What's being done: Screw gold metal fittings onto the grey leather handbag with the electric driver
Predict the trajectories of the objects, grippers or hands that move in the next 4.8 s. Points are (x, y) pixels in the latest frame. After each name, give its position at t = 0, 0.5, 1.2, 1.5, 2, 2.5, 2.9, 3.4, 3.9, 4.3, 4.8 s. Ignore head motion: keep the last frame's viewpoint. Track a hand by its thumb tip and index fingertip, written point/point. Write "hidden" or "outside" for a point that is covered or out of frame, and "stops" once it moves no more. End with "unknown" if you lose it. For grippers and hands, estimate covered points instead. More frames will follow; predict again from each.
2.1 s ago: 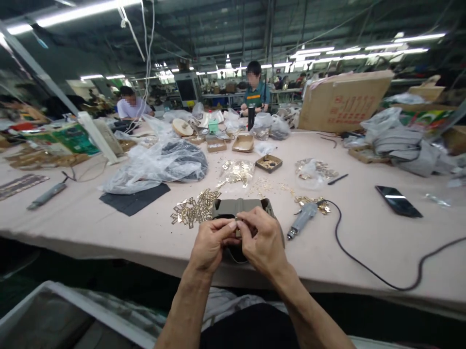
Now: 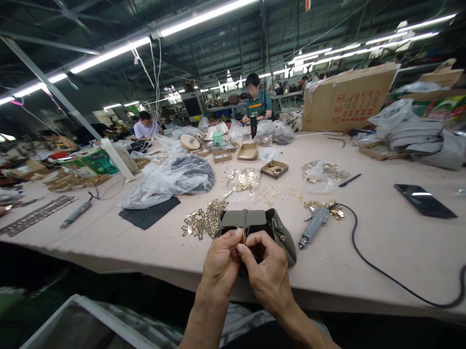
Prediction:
grey leather handbag: (256, 238) (257, 238) (258, 236) (256, 236) (257, 236) (258, 236) (258, 238) (251, 241) (240, 243) stops
left hand: (246, 233)/(239, 237) (241, 231)/(239, 234) (240, 230)/(239, 231) (241, 229)/(240, 230) (239, 229)/(238, 231) (240, 231)/(239, 232) (240, 232)/(239, 233) (241, 229)/(240, 234) (240, 228)/(238, 235) (239, 227)/(238, 235) (236, 227)/(236, 236)
right hand: (243, 245)/(246, 250) (242, 244)/(247, 246) (242, 242)/(246, 241) (243, 242)/(247, 240) (240, 242)/(240, 250) (240, 242)/(243, 253) (240, 242)/(244, 255) (278, 239)/(281, 242) (278, 246)/(280, 243) (275, 249)/(275, 246) (278, 238)/(283, 237)

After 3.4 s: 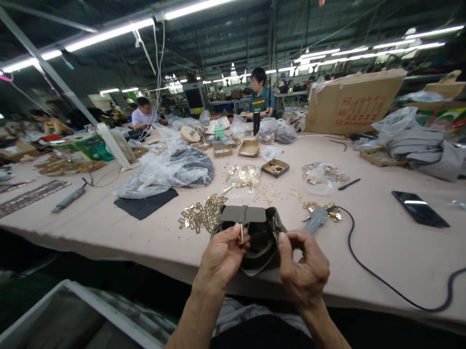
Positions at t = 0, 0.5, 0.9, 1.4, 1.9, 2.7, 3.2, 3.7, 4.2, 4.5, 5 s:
grey leather handbag: (251, 238) (239, 239) (236, 239) (237, 238) (233, 241) (233, 240) (234, 236) (234, 237) (233, 239) (228, 239) (233, 239)
gold metal fitting: (242, 234) (240, 236) (239, 235) (237, 234) (233, 248) (226, 233) (227, 227) (229, 227) (227, 230) (225, 232) (234, 239)
left hand: (241, 225)/(240, 230) (241, 224)/(239, 231) (239, 223)/(238, 231) (237, 223)/(236, 232) (234, 230)/(235, 242) (225, 213)/(225, 230) (228, 209)/(224, 225) (232, 213)/(225, 225) (229, 214)/(223, 226) (226, 218)/(226, 231) (235, 227)/(236, 237)
right hand: (279, 238)/(282, 241) (277, 244)/(278, 241) (274, 247)/(274, 244) (277, 236)/(281, 236) (274, 243)/(279, 244) (271, 242)/(274, 236) (271, 237)/(280, 244) (266, 238)/(281, 244) (265, 241)/(279, 243) (263, 248)/(273, 240) (271, 243)/(274, 241)

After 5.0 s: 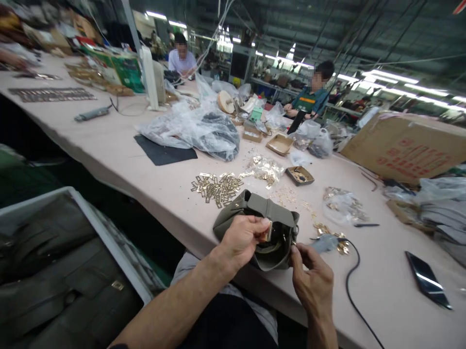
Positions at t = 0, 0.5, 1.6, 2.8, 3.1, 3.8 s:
grey leather handbag: (258, 229) (263, 233) (274, 237) (277, 233) (278, 234) (280, 237)
gold metal fitting: (268, 232) (269, 237) (277, 241) (278, 238) (277, 237) (274, 238)
left hand: (276, 221)/(269, 231) (283, 233)/(270, 236) (287, 240)/(277, 244) (286, 235)/(276, 238) (285, 233)/(276, 235) (277, 230)/(271, 229)
right hand: (293, 249)/(292, 248) (268, 242)/(267, 246) (272, 248)/(267, 256) (275, 243)/(279, 260) (273, 242)/(272, 249) (308, 241)/(302, 240)

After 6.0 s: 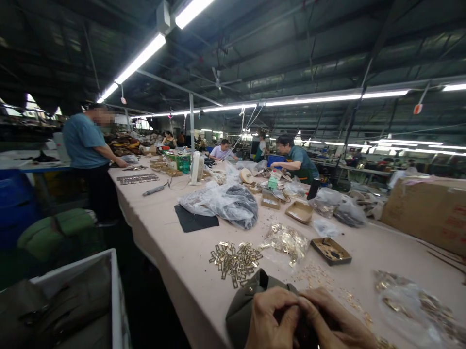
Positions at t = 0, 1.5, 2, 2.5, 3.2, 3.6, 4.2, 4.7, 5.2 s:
grey leather handbag: (269, 312) (278, 330) (277, 331) (276, 327) stops
left hand: (304, 301)/(308, 309) (301, 291)/(291, 292) (301, 294)/(293, 294) (298, 294)/(292, 292) (301, 293)/(291, 294) (296, 295)/(290, 294) (293, 299)/(289, 290) (293, 298)/(283, 291) (300, 305)/(293, 280)
right hand: (299, 302)/(298, 294) (298, 284)/(298, 281) (296, 281)/(297, 284) (299, 287)/(298, 279) (297, 282)/(300, 283) (297, 290)/(299, 282) (296, 284)/(299, 280) stops

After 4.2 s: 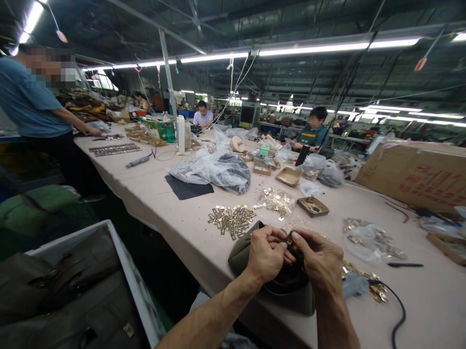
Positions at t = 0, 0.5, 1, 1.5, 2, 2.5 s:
left hand: (289, 244)/(286, 239) (290, 243)/(281, 240) (295, 248)/(289, 230) (294, 242)/(293, 250) (292, 241)/(290, 255) (288, 240)/(288, 255)
right hand: (293, 233)/(293, 230) (293, 233)/(293, 230) (293, 232)/(294, 229) (292, 232)/(290, 238) (291, 231)/(290, 240) (286, 228)/(288, 242)

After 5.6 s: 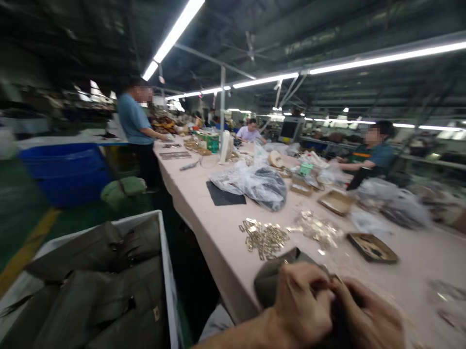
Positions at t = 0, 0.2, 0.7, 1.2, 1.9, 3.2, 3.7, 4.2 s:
grey leather handbag: (302, 296) (313, 309) stops
left hand: (335, 298)/(337, 295) (326, 285)/(333, 288) (332, 288)/(344, 296) (333, 285)/(347, 292) (332, 285)/(340, 288) (350, 282)/(352, 284) (346, 281)/(349, 281) (346, 287)/(348, 284)

